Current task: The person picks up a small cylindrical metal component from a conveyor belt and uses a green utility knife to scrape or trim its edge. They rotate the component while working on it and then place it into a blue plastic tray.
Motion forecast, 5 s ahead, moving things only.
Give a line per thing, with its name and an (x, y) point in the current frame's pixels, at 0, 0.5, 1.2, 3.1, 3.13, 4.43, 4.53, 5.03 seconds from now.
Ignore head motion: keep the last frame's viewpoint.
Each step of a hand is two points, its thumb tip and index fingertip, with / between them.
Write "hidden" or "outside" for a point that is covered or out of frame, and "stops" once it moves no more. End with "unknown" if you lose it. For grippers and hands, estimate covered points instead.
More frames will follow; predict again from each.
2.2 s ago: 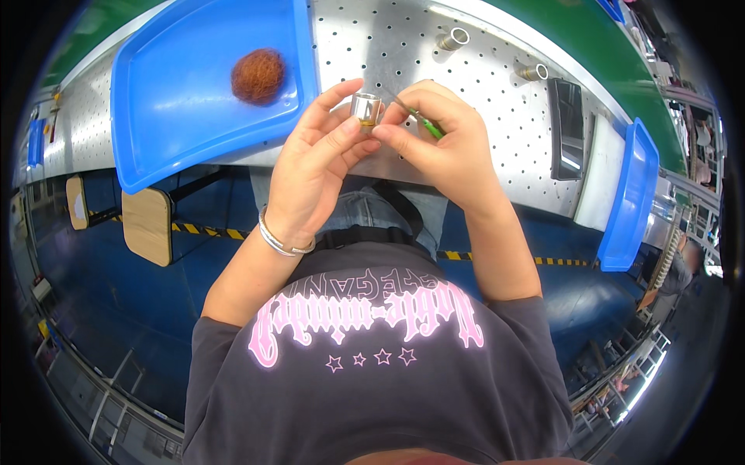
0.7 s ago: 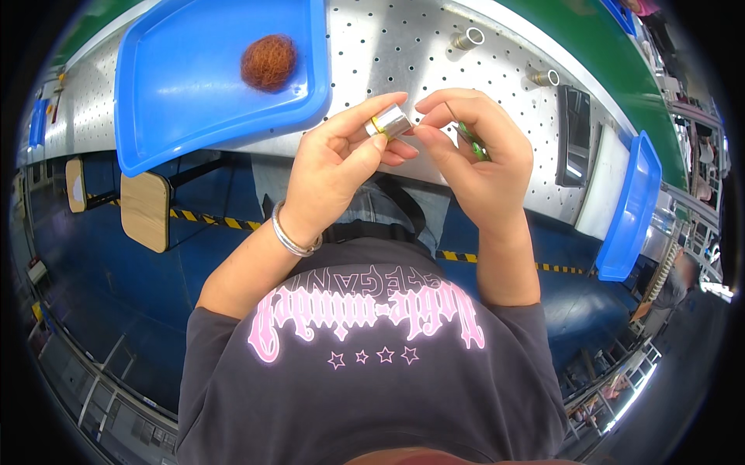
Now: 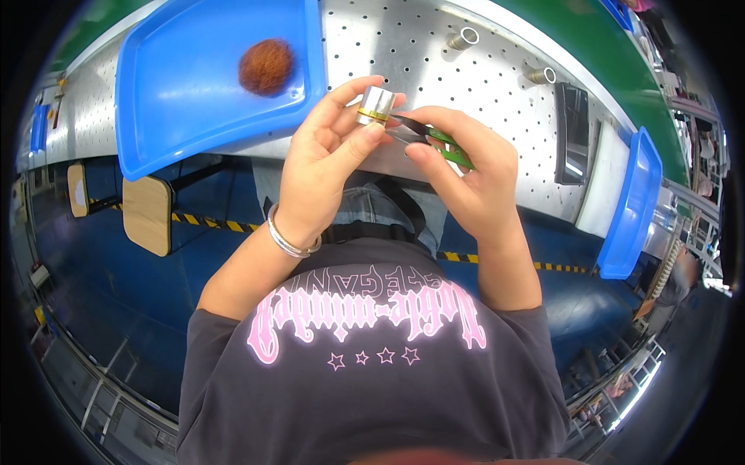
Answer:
green-handled snips: (433, 137) (432, 136) (457, 129) (455, 98) (453, 99) (534, 89) (531, 84) (513, 42)
metal cylinder with yellow band: (375, 107) (385, 110) (427, 133) (495, 74) stops
metal cylinder with yellow band: (463, 38) (463, 38) (463, 38) (360, 90) (360, 90) (375, 96) (376, 98) (380, 105)
left hand: (377, 125)/(377, 80) (388, 132)/(381, 81) (415, 156)/(412, 98) (348, 105)/(355, 68) (347, 103)/(354, 67) (356, 106)/(371, 69) (355, 108)/(370, 71) (364, 120)/(370, 77)
right hand: (409, 147)/(416, 118) (411, 138)/(416, 121) (426, 136)/(425, 125) (406, 105)/(407, 107) (405, 107)/(406, 109) (455, 75)/(454, 63) (451, 66)/(453, 56) (439, 40)/(422, 33)

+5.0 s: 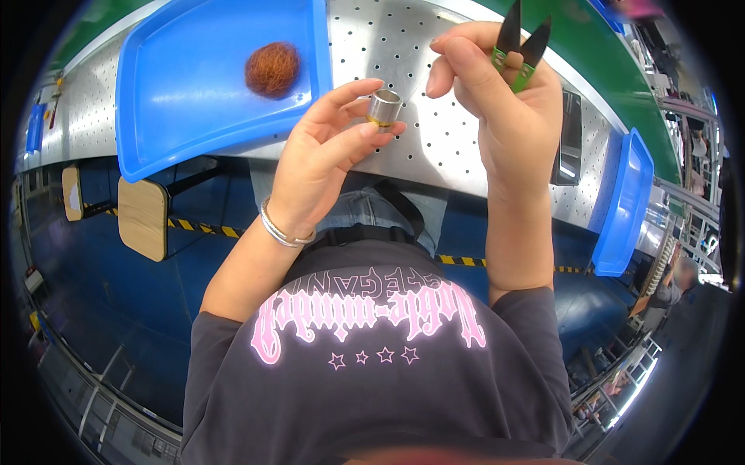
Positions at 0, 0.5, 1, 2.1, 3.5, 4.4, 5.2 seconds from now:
green-handled snips: (518, 53) (510, 18) (617, 64) (425, 117) (431, 120) (412, 114) (432, 107)
metal cylinder with yellow band: (384, 109) (389, 116) (385, 105) (374, 98) stops
right hand: (451, 50)/(435, 42) outside/(452, 2) (594, 30)/(560, 23) (408, 124)/(412, 106) (414, 124)/(417, 109) (395, 124)/(404, 112) (410, 109)/(414, 96)

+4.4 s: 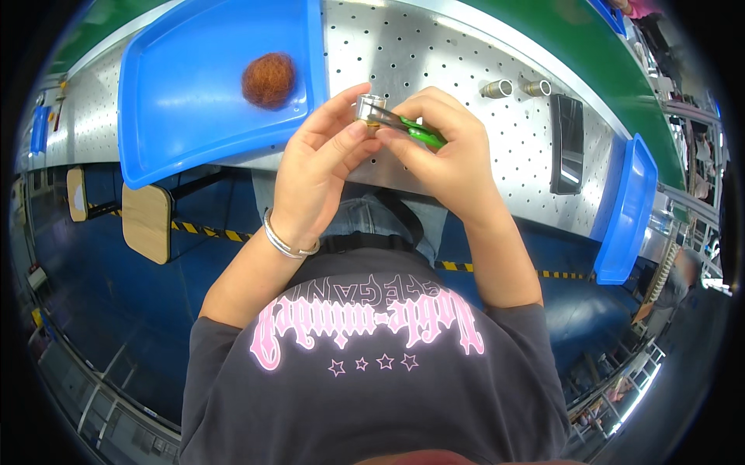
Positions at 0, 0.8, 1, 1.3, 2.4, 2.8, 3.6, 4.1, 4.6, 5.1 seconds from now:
green-handled snips: (407, 126) (428, 118) (429, 123) (428, 144) (424, 144) (430, 147) (431, 152) (458, 140) (540, 144) (516, 106)
metal cylinder with yellow band: (370, 112) (372, 112) (374, 113) (374, 122) (376, 112) (372, 119) (378, 126) (379, 124) (516, 127) (501, 104)
left hand: (360, 123)/(365, 88) (367, 128)/(371, 92) (375, 134)/(373, 90) (374, 139)/(379, 96) (370, 130)/(370, 87) (377, 144)/(373, 91) (388, 154)/(376, 95) (392, 155)/(384, 99) (402, 159)/(421, 129) (491, 90)/(501, 83)
right hand: (391, 136)/(400, 123) (406, 121)/(410, 108) (409, 119)/(411, 112) (414, 143)/(412, 124) (406, 151)/(410, 127) (412, 153)/(415, 131) (413, 156)/(414, 138) (430, 139)/(427, 119) (520, 136)/(521, 130) (518, 110)/(519, 102)

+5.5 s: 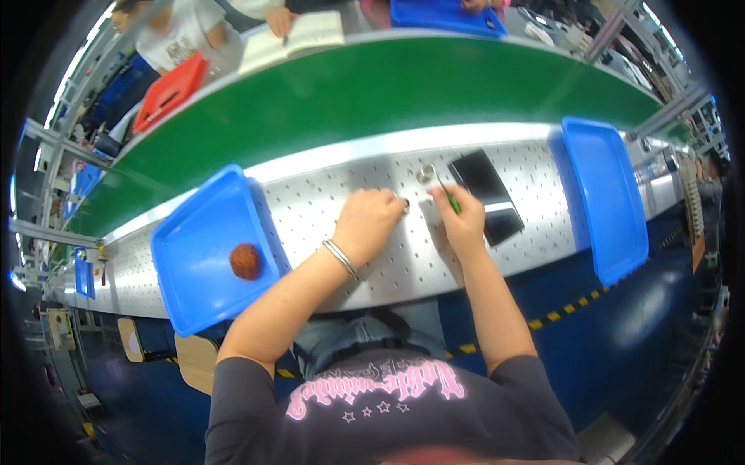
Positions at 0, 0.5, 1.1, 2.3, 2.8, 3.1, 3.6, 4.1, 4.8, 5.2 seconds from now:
green-handled snips: (451, 198) (352, 231) (315, 236) (331, 201) (449, 173) (443, 173) (444, 158) (386, 195) (313, 242) (324, 240)
metal cylinder with yellow band: (403, 203) (315, 103) (297, 47) hidden hidden hidden hidden hidden hidden hidden
metal cylinder with yellow band: (425, 174) (425, 174) (425, 174) (425, 174) (425, 174) (420, 177) (417, 160) (350, 209) (286, 265) (292, 262)
blue plastic tray: (214, 250) (214, 250) (214, 250) (210, 249) (222, 254) (229, 255) (276, 244) (290, 241) stops
left hand: (399, 215)/(400, 211) (318, 110)/(317, 109) (298, 53)/(294, 51) (252, 272)/(242, 240) (287, 288)/(270, 251) (298, 296)/(280, 254) (387, 293)/(370, 241) (249, 283)/(220, 260) (286, 275)/(291, 245) (286, 270)/(299, 241)
right hand: (437, 191)/(435, 192) (358, 235)/(361, 225) (322, 236)/(325, 228) (317, 206)/(330, 208) (427, 173)/(428, 173) (433, 175)/(439, 165) (427, 157)/(433, 154) (363, 203)/(363, 200) (293, 257)/(298, 255) (303, 255)/(303, 250)

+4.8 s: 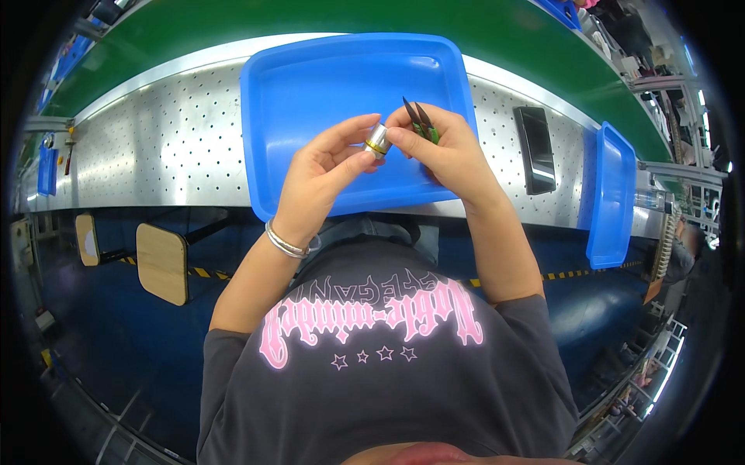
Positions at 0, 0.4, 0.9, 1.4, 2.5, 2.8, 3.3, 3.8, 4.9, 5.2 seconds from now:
green-handled snips: (423, 124) (436, 127) (464, 128) (474, 131) (516, 90) (521, 102) (457, 76) (406, 124) (419, 132) (420, 111)
metal cylinder with yellow band: (378, 141) (385, 140) (378, 131) (376, 131) (377, 131) (378, 132) (373, 127) (361, 123) (370, 129) (382, 127)
left hand: (373, 153)/(379, 121) (378, 147)/(386, 120) (378, 143)/(374, 108) (371, 142)/(372, 109) (376, 144)/(374, 109) (378, 147)/(376, 112) (371, 142)/(369, 109) (359, 135)/(354, 104) (370, 143)/(366, 112) (373, 147)/(362, 113)
right hand: (393, 133)/(391, 135) (404, 135)/(401, 130) (426, 131)/(428, 128) (435, 131)/(438, 130) (483, 70)/(470, 72) (477, 88)/(460, 86) (442, 65)/(428, 54) (395, 136)/(397, 120) (397, 137)/(396, 126) (389, 120)/(391, 123)

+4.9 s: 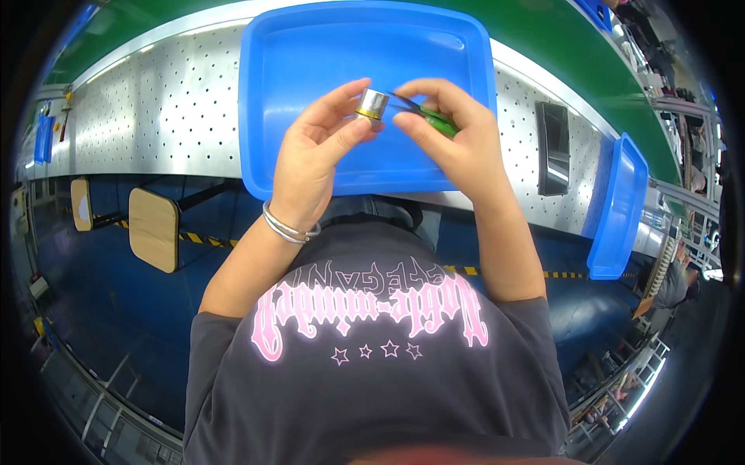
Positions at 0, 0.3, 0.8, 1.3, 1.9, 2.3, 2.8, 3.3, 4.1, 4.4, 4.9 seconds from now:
green-handled snips: (426, 115) (430, 92) (444, 85) (418, 106) (444, 104) (455, 95) (511, 165) (521, 156) (429, 116) (446, 107) (447, 143)
metal cylinder with yellow band: (371, 106) (385, 106) (360, 93) (359, 97) (367, 101) (392, 127) (401, 133) (401, 134) (397, 120) (384, 116) (401, 115)
left hand: (368, 122)/(367, 87) (370, 127)/(363, 88) (346, 101)/(350, 73) (342, 105)/(349, 71) (366, 117)/(368, 77) (386, 139)/(393, 100) (392, 148)/(409, 113) (392, 144)/(408, 111) (390, 135)/(389, 93) (387, 137)/(384, 97) (405, 134)/(398, 88)
right hand: (400, 119)/(400, 106) (392, 98)/(395, 102) (400, 89)/(405, 85) (386, 117)/(391, 113) (408, 108)/(414, 107) (418, 92)/(427, 90) (451, 138)/(469, 132) (473, 123)/(492, 109) (417, 122)/(411, 105) (434, 119)/(430, 106) (431, 144)/(435, 132)

